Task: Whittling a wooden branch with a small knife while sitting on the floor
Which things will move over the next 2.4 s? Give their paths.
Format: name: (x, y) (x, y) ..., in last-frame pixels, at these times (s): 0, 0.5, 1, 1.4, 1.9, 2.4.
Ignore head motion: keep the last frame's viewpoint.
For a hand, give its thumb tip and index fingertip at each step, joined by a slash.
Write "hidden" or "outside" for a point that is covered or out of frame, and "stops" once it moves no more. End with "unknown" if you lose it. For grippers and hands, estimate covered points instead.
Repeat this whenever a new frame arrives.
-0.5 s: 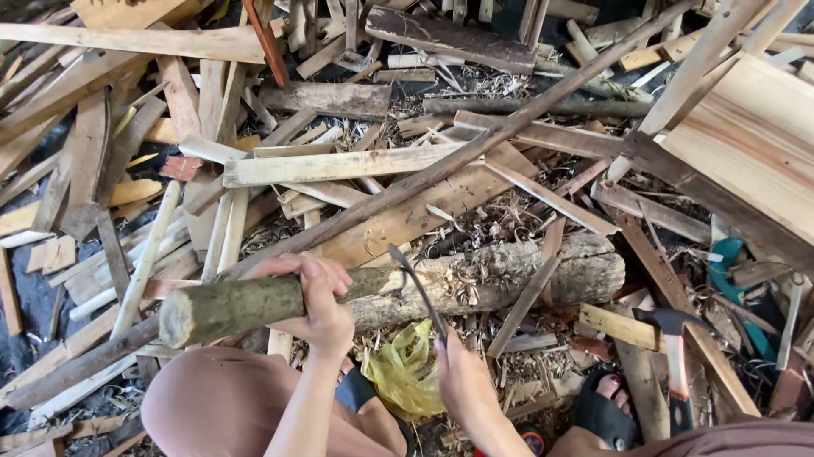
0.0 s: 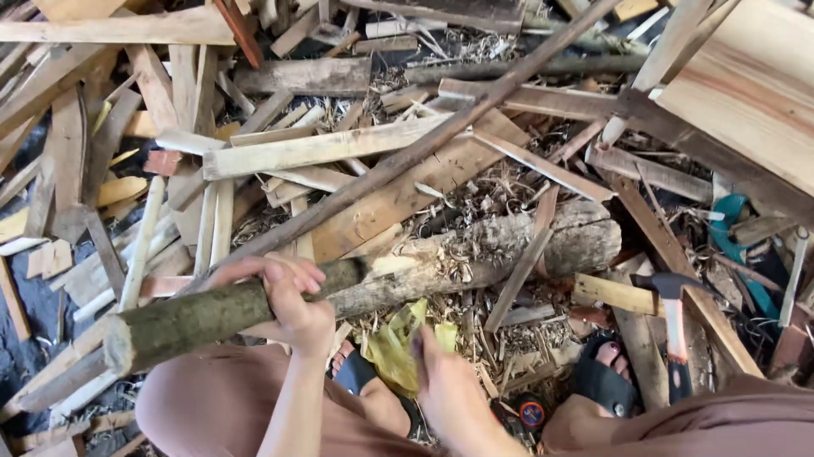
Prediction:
green-barked wooden branch: (235, 308) (241, 286) (240, 283) (241, 295) (240, 308) (229, 297)
dark-bladed knife: (418, 345) (415, 276) (359, 301) (352, 309) (385, 290) (422, 317)
left hand: (274, 272)/(260, 276) (252, 257)/(231, 252) (234, 244)/(206, 239) (232, 266)/(206, 261) (237, 274)/(219, 271) (221, 262)/(206, 255)
right hand: (423, 358)/(428, 339) (428, 325)/(436, 312) (398, 369)/(400, 338) (394, 368)/(396, 344) (409, 346)/(405, 325) (404, 333)/(410, 313)

